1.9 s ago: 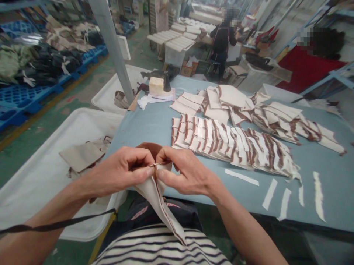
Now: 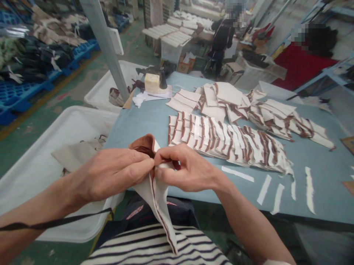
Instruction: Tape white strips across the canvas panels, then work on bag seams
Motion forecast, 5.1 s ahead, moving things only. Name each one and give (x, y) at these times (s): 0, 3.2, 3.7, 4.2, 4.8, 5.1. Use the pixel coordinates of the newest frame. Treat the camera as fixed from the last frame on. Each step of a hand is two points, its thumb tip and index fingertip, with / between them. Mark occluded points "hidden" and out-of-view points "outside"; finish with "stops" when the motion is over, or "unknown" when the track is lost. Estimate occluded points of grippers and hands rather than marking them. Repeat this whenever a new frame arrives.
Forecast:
beige canvas pouch with brown lining: (155, 190) hidden (75, 155) stops
beige canvas pouch with brown lining: (173, 130) (173, 130) (173, 130) (174, 133) (152, 136) (153, 132)
right hand: (161, 174)/(164, 176) (166, 143)/(167, 148) (187, 145)/(184, 147) (193, 139)/(193, 143) (167, 146)/(171, 141) (161, 146)/(158, 147)

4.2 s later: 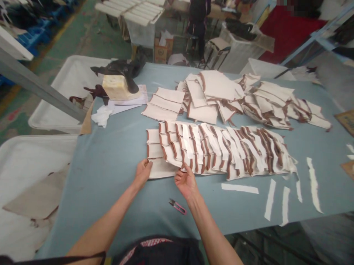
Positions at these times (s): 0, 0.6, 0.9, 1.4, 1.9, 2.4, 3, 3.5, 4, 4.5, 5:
beige canvas pouch with brown lining: (158, 155) (110, 209) (97, 228) outside outside hidden hidden hidden hidden hidden hidden
left hand: (154, 161)/(153, 160) (100, 198)/(105, 194) (97, 206)/(104, 216) (109, 254)/(115, 237) outside outside unknown
right hand: (182, 161)/(183, 167) (144, 204)/(151, 188) (128, 226)/(122, 231) outside/(137, 255) outside outside unknown

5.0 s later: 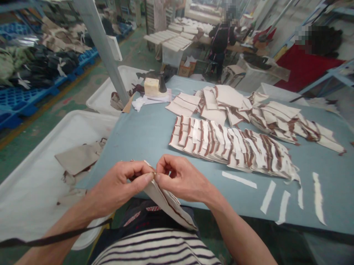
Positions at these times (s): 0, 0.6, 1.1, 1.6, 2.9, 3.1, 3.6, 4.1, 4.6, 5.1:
beige canvas pouch with brown lining: (163, 196) (164, 192) (164, 193) (163, 191) (164, 192) (165, 190) (165, 191) (157, 169) (156, 155) (158, 157)
left hand: (152, 175)/(147, 189) (152, 175)/(150, 182) (154, 175)/(152, 184) (154, 173)/(152, 184) (153, 174)/(154, 182) (152, 175)/(154, 181) (148, 175)/(148, 186) (146, 166)/(149, 172) (145, 169)/(146, 170) (145, 164)/(151, 169)
right hand: (155, 179)/(160, 180) (157, 185)/(157, 178) (150, 177)/(161, 178) (141, 177)/(159, 174) (139, 175)/(158, 174) (141, 170)/(157, 172) (138, 176)/(155, 175) (162, 167)/(161, 166) (148, 170)/(155, 182) (154, 166)/(157, 178)

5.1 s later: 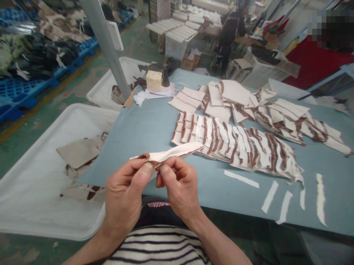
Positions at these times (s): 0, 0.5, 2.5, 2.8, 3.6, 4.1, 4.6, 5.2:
beige canvas pouch with brown lining: (161, 156) (162, 155) hidden (154, 170) (146, 171) (146, 171) (144, 168) (153, 163)
pink thread snips: hidden hidden (183, 174) (209, 156) (174, 166) (168, 164) (163, 164) (175, 145)
right hand: (158, 166)/(161, 179) (152, 162)/(160, 177) (182, 172)/(186, 177) (205, 151)/(204, 160) (171, 163)/(171, 174) (168, 162)/(166, 171) (162, 162)/(159, 168) (163, 155)/(164, 153)

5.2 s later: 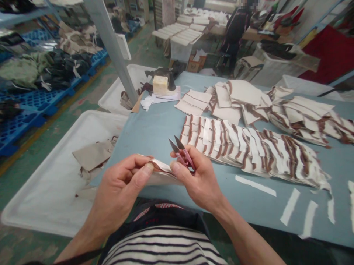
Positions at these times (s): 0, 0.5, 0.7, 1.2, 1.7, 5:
beige canvas pouch with brown lining: (161, 172) (161, 166) (162, 170) (172, 172) (175, 179) hidden
pink thread snips: (183, 154) (172, 156) (172, 158) (207, 171) (200, 179) (200, 179)
left hand: (154, 164)/(156, 171) (159, 165)/(161, 168) (158, 165)/(159, 166) (154, 164)/(155, 169) (164, 169)/(166, 178) unknown
right hand: (172, 164)/(173, 162) (170, 173)/(167, 168) (173, 174)/(167, 168) (201, 169)/(204, 177) (204, 171)/(203, 171) (210, 120)/(209, 123)

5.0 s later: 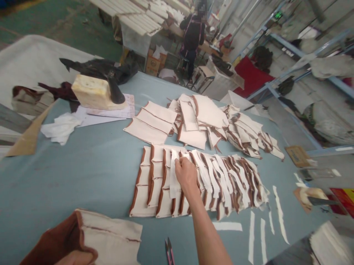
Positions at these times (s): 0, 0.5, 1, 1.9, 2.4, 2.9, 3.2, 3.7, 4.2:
white fabric strip: (174, 175) (173, 176) (149, 204) hidden hidden hidden hidden hidden hidden
right hand: (178, 159)/(177, 162) (170, 156)/(175, 155) (137, 218)/(151, 214) unknown

